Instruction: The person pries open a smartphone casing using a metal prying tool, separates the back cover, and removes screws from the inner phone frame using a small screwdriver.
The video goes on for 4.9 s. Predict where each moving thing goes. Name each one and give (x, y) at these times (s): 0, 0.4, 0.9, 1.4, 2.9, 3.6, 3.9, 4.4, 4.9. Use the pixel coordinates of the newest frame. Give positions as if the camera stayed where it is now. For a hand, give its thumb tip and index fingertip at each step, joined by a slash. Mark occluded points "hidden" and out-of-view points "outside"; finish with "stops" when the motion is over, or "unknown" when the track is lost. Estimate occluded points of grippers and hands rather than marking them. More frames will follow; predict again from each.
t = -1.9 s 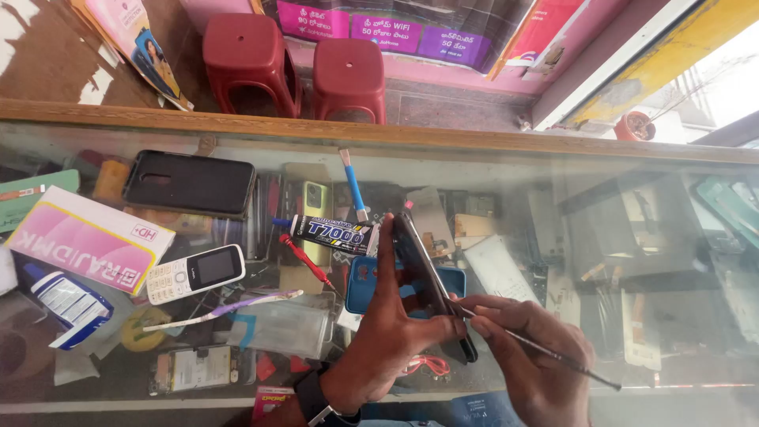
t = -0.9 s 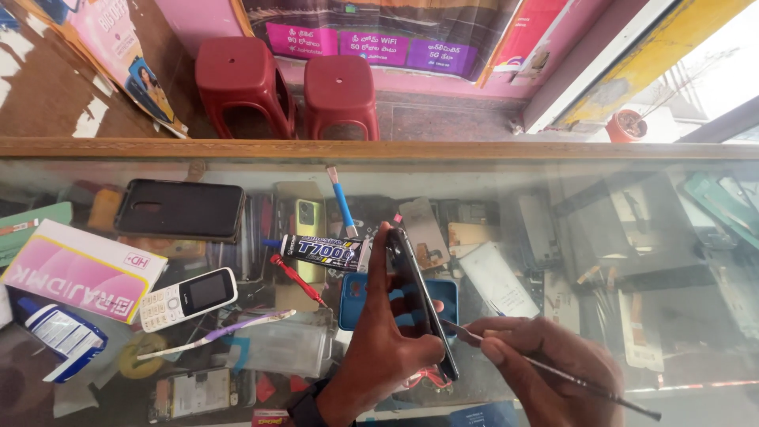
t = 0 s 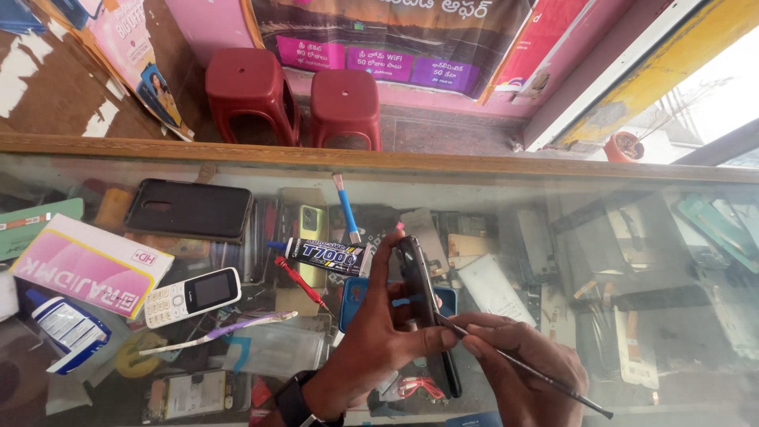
silver-backed smartphone: (431, 316) (427, 323) (432, 314) (431, 316) (441, 327) (432, 323) stops
thin metal prying tool: (524, 365) (522, 358) (497, 382) (510, 378) (519, 376) (504, 382) (489, 388) (508, 365) (491, 383)
left hand: (453, 336)/(400, 234) (431, 340)/(406, 237) (438, 327)/(399, 231) (438, 327)/(393, 237) (434, 337)/(403, 247) (434, 331)/(396, 241) (430, 332)/(396, 244) (423, 329)/(389, 251) (429, 332)/(393, 252)
right hand: (473, 337)/(474, 341) (470, 337)/(470, 337) (472, 352)/(472, 349) (467, 343)/(465, 336) (467, 338)/(464, 332) (468, 352)/(467, 352) (455, 353)/(457, 349) (466, 339)/(463, 339) (454, 350)/(455, 346)

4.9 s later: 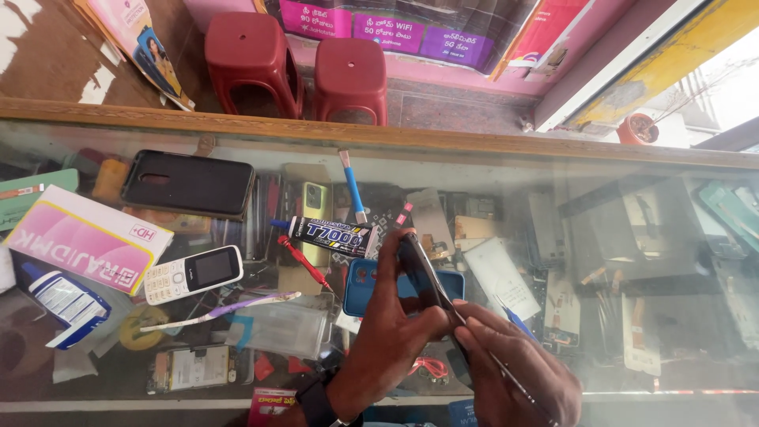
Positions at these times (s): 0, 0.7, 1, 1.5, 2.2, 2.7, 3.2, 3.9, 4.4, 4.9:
silver-backed smartphone: (439, 308) (435, 302) (440, 301) (446, 294) (448, 312) (447, 307) (451, 315) stops
thin metal prying tool: (503, 368) (517, 323) (524, 310) (530, 354) (560, 358) (512, 365) (533, 366) (529, 363) (510, 367) (518, 370)
left hand: (439, 314)/(402, 231) (440, 308)/(405, 224) (448, 305)/(415, 221) (450, 298)/(412, 209) (459, 322)/(432, 226) (456, 312)/(421, 228) (456, 320)/(422, 243) (452, 301)/(428, 235) (447, 305)/(429, 234) (455, 311)/(434, 241)
right hand: (465, 333)/(466, 329) (476, 305)/(475, 309) (487, 300)/(482, 298) (487, 316)/(486, 323) (517, 321)/(514, 332) (477, 326)/(482, 329) (476, 318)/(479, 316) (478, 322)/(481, 317) (474, 327)/(473, 330) (479, 337)/(484, 333)

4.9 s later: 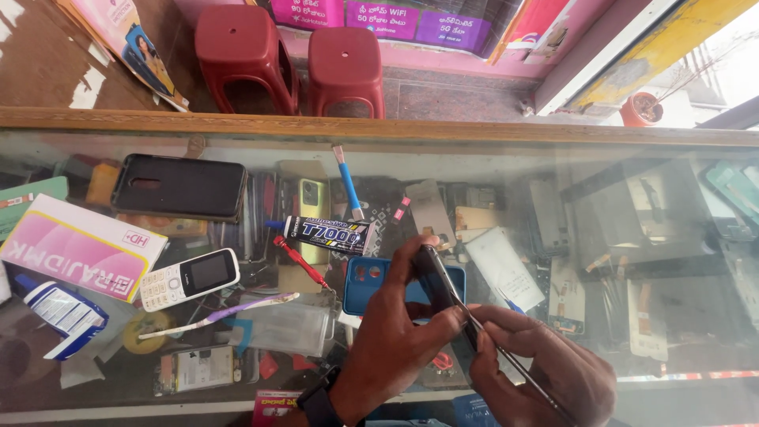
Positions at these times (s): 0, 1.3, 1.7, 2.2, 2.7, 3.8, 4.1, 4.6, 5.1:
silver-backed smartphone: (452, 316) (457, 314) (457, 320) (454, 324) (455, 328) (449, 324) (446, 326) (443, 315) (447, 296)
thin metal prying tool: (519, 369) (534, 366) (536, 374) (533, 368) (526, 362) (531, 344) (535, 331) (520, 354) (542, 312)
left hand: (453, 311)/(431, 238) (459, 301)/(425, 234) (460, 312)/(430, 235) (452, 313)/(423, 242) (446, 311)/(430, 239) (444, 311)/(434, 231) (443, 308)/(441, 234) (448, 314)/(432, 225) (449, 301)/(439, 215)
right hand: (479, 335)/(484, 331) (499, 336)/(505, 345) (491, 338)/(496, 338) (483, 330)/(483, 323) (478, 324)/(479, 325) (478, 310)/(477, 308) (482, 305)/(479, 295) (484, 317)/(486, 320) (496, 289)/(494, 285)

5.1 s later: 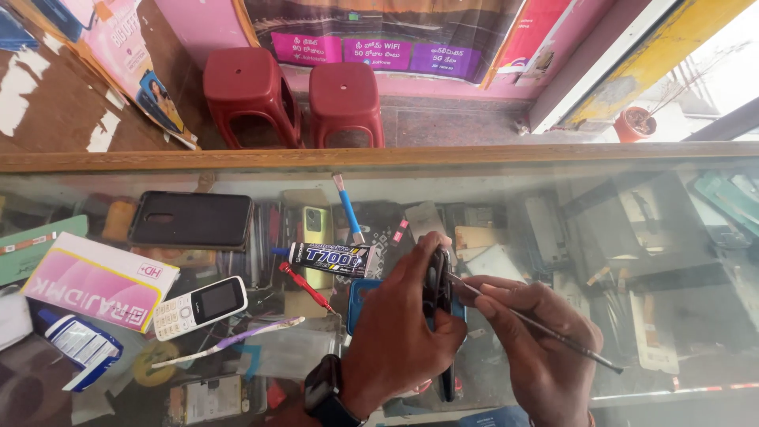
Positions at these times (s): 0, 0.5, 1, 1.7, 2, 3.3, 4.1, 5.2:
silver-backed smartphone: (441, 311) (449, 286) (447, 280) (441, 263) (439, 267) (429, 288) (431, 295) (427, 279)
thin metal prying tool: (534, 323) (528, 345) (549, 330) (572, 325) (563, 284) (482, 259) stops
left hand: (443, 316)/(430, 234) (448, 315)/(458, 233) (446, 314)/(459, 233) (444, 303)/(457, 228) (441, 301)/(437, 215) (438, 321)/(439, 280) (442, 318)/(432, 276) (434, 309)/(420, 256)
right hand: (488, 303)/(486, 299) (486, 303)/(492, 307) (497, 295)/(499, 293) (518, 300)/(518, 292) (521, 280)/(507, 278) (450, 316)/(428, 236) (446, 296)/(432, 240) (674, 285)/(627, 270)

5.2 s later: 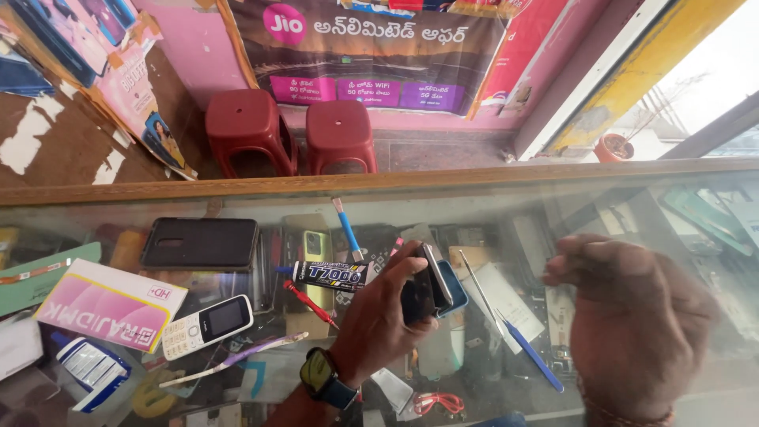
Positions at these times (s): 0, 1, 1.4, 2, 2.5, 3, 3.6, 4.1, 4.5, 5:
silver-backed smartphone: (425, 285) (420, 294) (412, 304) (415, 302) (411, 308) (422, 315) (425, 331) stops
blue phone case: (415, 297) (415, 297) (415, 297) (415, 297) (415, 297) (388, 311) (392, 282) stops
left hand: (432, 315)/(416, 261) (431, 325)/(411, 270) (425, 332)/(414, 273) (429, 331)/(407, 265) (419, 358)/(406, 266) (411, 300)/(405, 283) (423, 317)/(419, 300) (429, 320)/(417, 298) (424, 320)/(418, 301) (415, 324)/(417, 307)
right hand: (629, 265)/(591, 256) (428, 277)/(410, 253) (415, 281)/(406, 257) (430, 302)/(418, 254) (416, 312)/(410, 276) (415, 323)/(415, 279) (426, 347)/(429, 300) (431, 341)/(432, 301) (437, 346)/(430, 303) (431, 357)/(433, 306)

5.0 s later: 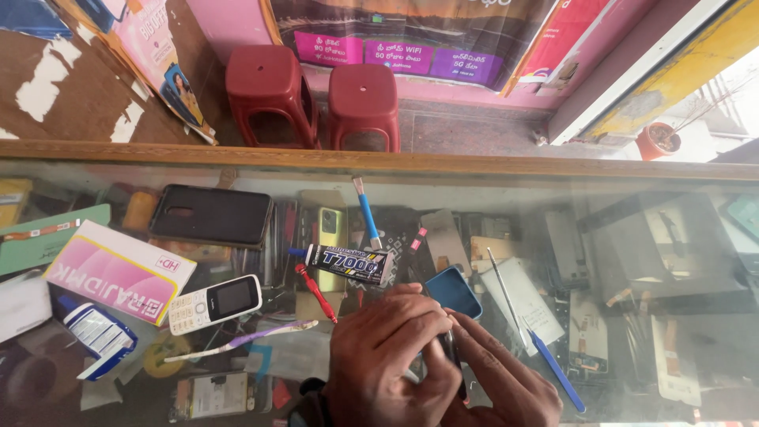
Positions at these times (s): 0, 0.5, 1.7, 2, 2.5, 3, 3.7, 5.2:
silver-backed smartphone: (448, 346) (458, 344) (447, 323) (451, 323) (463, 311) (403, 300) (411, 298) (423, 287)
left hand: (435, 341)/(440, 325) (438, 371)/(463, 330) (457, 380)/(459, 363) (472, 385)/(465, 359) (419, 370)/(388, 236) (407, 316)/(361, 220) (429, 359)/(394, 233) (446, 304)/(403, 228)
right hand: (446, 369)/(456, 316) (458, 372)/(473, 326) (471, 377)/(474, 335) (475, 373)/(485, 332) (560, 314)/(518, 283) (463, 348)/(472, 276) (428, 364)/(404, 238) (440, 265)/(432, 230)

